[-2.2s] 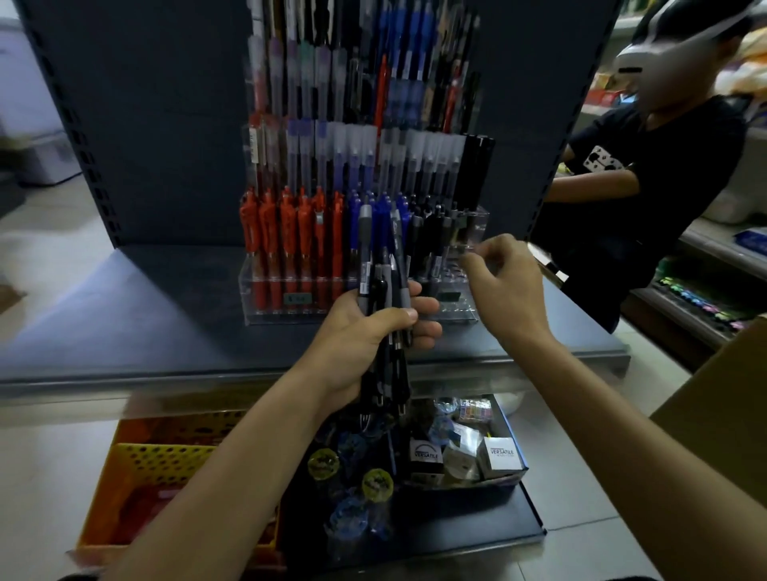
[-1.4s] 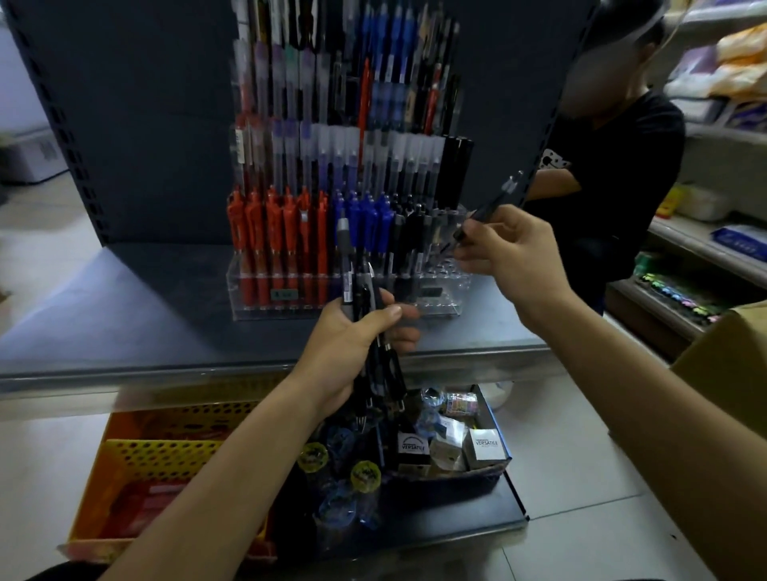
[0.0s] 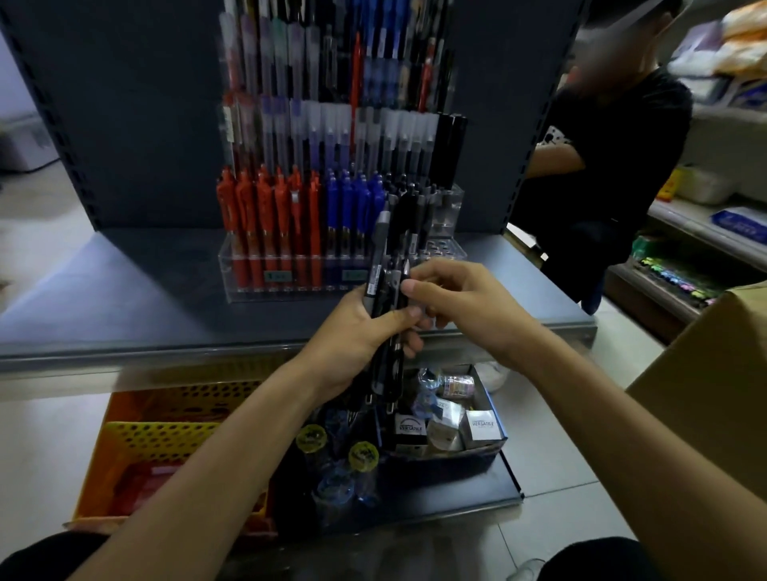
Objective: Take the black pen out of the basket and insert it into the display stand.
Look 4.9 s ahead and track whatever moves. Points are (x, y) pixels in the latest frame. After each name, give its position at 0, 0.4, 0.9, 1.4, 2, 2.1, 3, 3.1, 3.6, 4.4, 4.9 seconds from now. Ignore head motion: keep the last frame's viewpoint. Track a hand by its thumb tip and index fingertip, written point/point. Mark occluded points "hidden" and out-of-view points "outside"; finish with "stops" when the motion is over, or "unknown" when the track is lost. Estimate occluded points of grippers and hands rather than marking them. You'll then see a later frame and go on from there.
bunch of black pens: (383, 321) (382, 311) (372, 313) (359, 304) (367, 299) (373, 297) (373, 306) (374, 306) (374, 308) (393, 284) (392, 284)
black click pen: (404, 300) (418, 282) (421, 287) (484, 182) (440, 220) (441, 219) hidden hidden hidden hidden hidden
black pen with gray grip: hidden hidden hidden hidden hidden hidden hidden (393, 327) (426, 269) (453, 199) (436, 227)
left hand: (421, 307)/(425, 312) (415, 295)/(425, 294) (407, 277)/(421, 282) (397, 255)/(380, 288) (383, 282)/(394, 264) (396, 278)/(405, 262) (380, 265)/(380, 262) (381, 266)/(383, 263) (383, 265)/(391, 265) (407, 248)/(409, 244) (407, 247)/(411, 242)
right hand: (403, 285)/(404, 295) (430, 248)/(431, 246) (434, 267)/(432, 251) (458, 205)/(456, 224) (422, 246)/(429, 246) (421, 243)/(427, 241) (383, 318)/(400, 319) (389, 317)/(401, 322) (446, 279)/(451, 273) (450, 187)/(458, 205) (431, 227)/(429, 228)

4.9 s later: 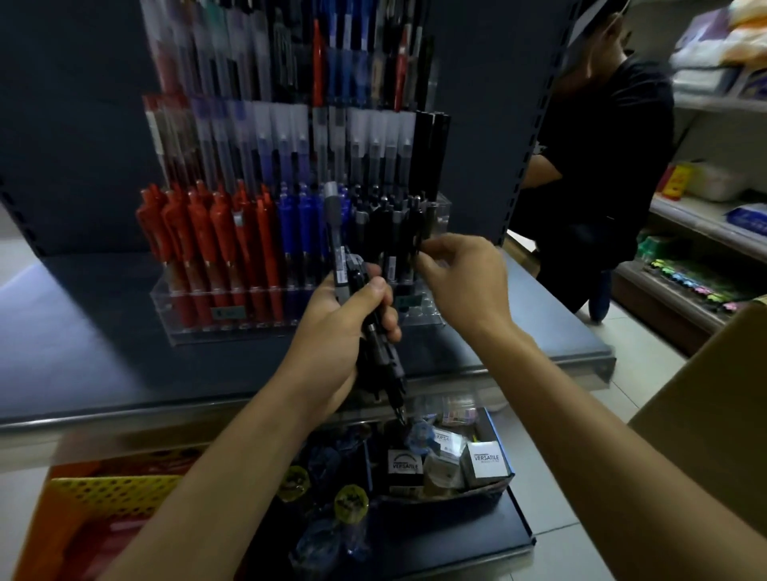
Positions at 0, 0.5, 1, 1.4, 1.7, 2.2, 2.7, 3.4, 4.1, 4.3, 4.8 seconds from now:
bunch of black pens: (364, 321) (373, 325) (333, 331) (334, 313) (336, 315) (332, 303) (335, 310) (352, 328) (363, 305) (362, 292) (367, 303)
gray pen with white label: hidden (398, 347) (390, 322) (484, 293) (485, 204) (434, 215) (426, 241) hidden hidden hidden hidden
black click pen: hidden hidden hidden hidden hidden hidden hidden (399, 329) (439, 213) (425, 239) (424, 244)
gray pen with white label: hidden hidden hidden hidden hidden hidden hidden (367, 330) (373, 307) (372, 292) (377, 300)
gray pen with clear clip: hidden hidden hidden hidden hidden hidden hidden (332, 280) (341, 257) stops
left hand: (382, 275)/(387, 269) (390, 301)/(400, 265) (355, 304)/(373, 266) (357, 264)/(369, 266) (360, 260)/(377, 263) (352, 261)/(374, 254) (353, 270)/(372, 263) (376, 301)/(401, 276) (382, 275)/(397, 250) (383, 264)/(394, 230) (390, 286)/(411, 245)
right hand: (414, 246)/(414, 246) (407, 341)/(403, 377) (386, 371)/(383, 383) (456, 323)/(460, 317) (464, 229)/(470, 233) (429, 244)/(436, 241) (424, 239)/(425, 256) (395, 356)/(404, 360) (431, 232)/(435, 242) (418, 264)/(428, 271) (417, 257)/(432, 268)

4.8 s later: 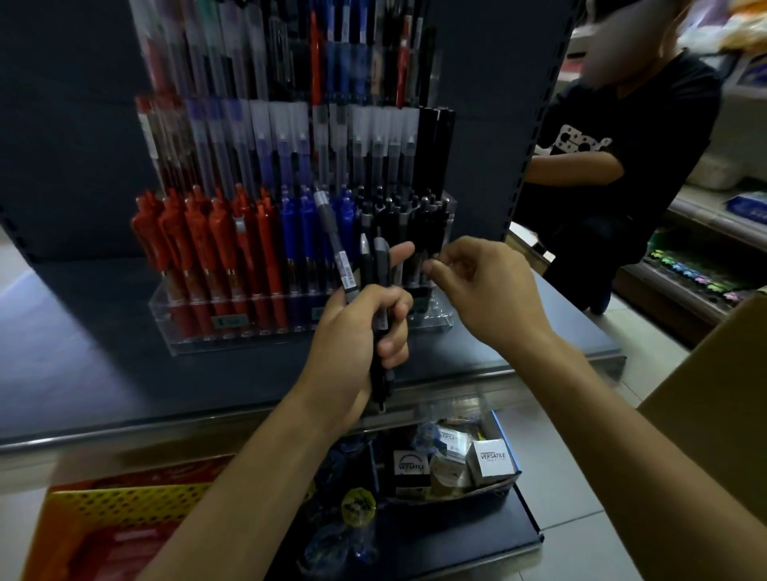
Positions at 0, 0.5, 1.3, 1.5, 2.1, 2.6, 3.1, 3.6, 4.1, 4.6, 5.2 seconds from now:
bunch of black pens: (373, 309) (362, 307) (361, 350) (338, 330) (379, 305) (377, 309) (377, 313) (374, 311) (384, 311) (408, 321) hidden
gray pen with white label: (382, 305) (379, 293) (422, 334) (452, 293) (497, 209) (448, 229) (437, 250) (442, 237) (439, 249) hidden hidden
gray pen with clear clip: (342, 261) (329, 272) (334, 312) (321, 299) (383, 273) (382, 298) (383, 296) (380, 293) (392, 294) (415, 302) (436, 321)
black pen with silver tip: hidden (367, 323) (375, 373) (350, 361) (373, 331) (374, 317) (371, 317) (369, 316) (379, 318) (402, 328) (397, 344)
left hand: (396, 291)/(417, 248) (384, 281)/(399, 251) (390, 312)/(422, 291) (364, 298)/(394, 308) (371, 264)/(404, 299) (379, 272)/(403, 285) (377, 302)/(404, 288) (376, 300)/(406, 281) (389, 302)/(416, 279) (412, 318)/(433, 288) (420, 335)/(424, 307)
right hand: (421, 259)/(438, 270) (428, 274)/(433, 294) (412, 361)/(406, 361) (439, 320)/(439, 297) (485, 214)/(484, 226) (442, 236)/(447, 234) (438, 254)/(442, 266) (442, 248)/(444, 257) (441, 250)/(442, 254) (464, 266)/(451, 273) (436, 302)/(434, 311)

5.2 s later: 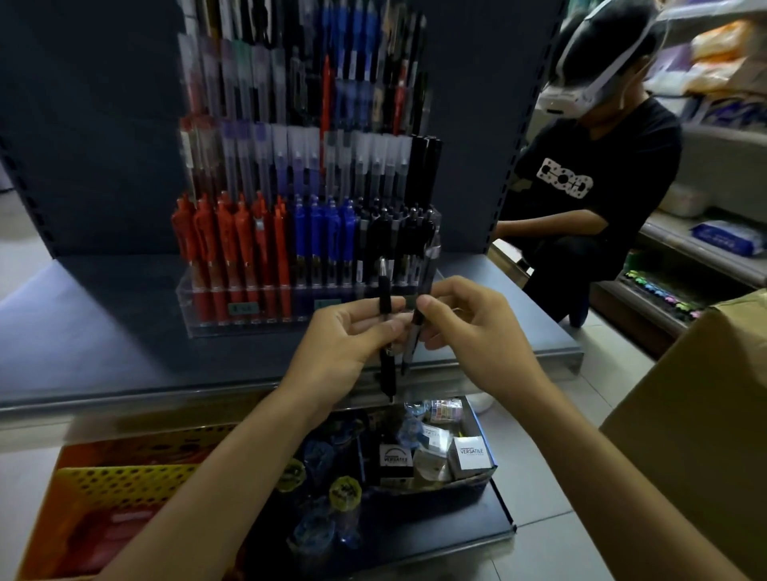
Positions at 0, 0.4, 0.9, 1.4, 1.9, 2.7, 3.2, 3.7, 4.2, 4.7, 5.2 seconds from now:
gray pen with clear clip: (419, 311) (458, 249) (463, 210) (430, 248) (427, 254) hidden hidden hidden hidden hidden hidden
black pen with silver tip: (386, 329) (390, 316) (393, 306) (395, 305) (389, 308) (373, 324) (382, 325) (442, 257) (470, 223) (439, 245) (434, 254)
left hand: (406, 322)/(410, 300) (400, 307)/(411, 286) (400, 296)/(414, 278) (401, 294)/(415, 277) (395, 297)/(409, 280) (378, 303)/(383, 284) (382, 292)/(404, 300) (369, 283)/(409, 304) (408, 350)/(415, 310) (409, 355)/(413, 327) (393, 351)/(402, 313)
right hand: (420, 295)/(418, 304) (455, 251)/(452, 248) (457, 219)/(464, 207) (429, 252)/(429, 247) (426, 255)/(431, 259) (389, 337)/(385, 313) (389, 321)/(382, 281) (428, 264)/(425, 274) (453, 238)/(459, 245) (429, 259)/(434, 262) (427, 259)/(436, 264)

